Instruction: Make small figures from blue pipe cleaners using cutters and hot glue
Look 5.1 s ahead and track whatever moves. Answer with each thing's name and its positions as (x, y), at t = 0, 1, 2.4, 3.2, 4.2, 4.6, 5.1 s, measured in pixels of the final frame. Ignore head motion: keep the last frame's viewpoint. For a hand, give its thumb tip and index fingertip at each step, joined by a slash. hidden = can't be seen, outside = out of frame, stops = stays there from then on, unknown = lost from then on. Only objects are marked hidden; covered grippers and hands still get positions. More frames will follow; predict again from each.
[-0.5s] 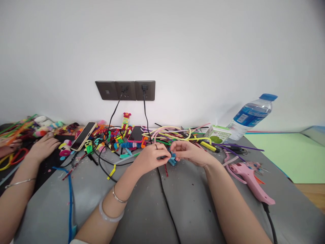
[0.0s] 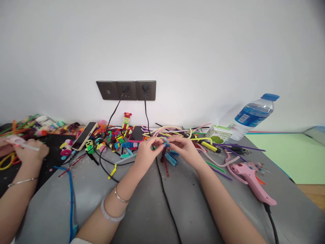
left hand: (162, 145)/(164, 144) (165, 144)/(162, 142) (169, 151)/(166, 152) (163, 150)/(167, 151) (165, 149)/(162, 143) (165, 146)/(161, 140) (165, 142)/(164, 136)
right hand: (167, 144)/(164, 143) (169, 142)/(168, 143) (166, 146)/(168, 147) (168, 149)/(168, 149) (176, 140)/(175, 140) (174, 141)/(173, 142) (171, 144)/(171, 141)

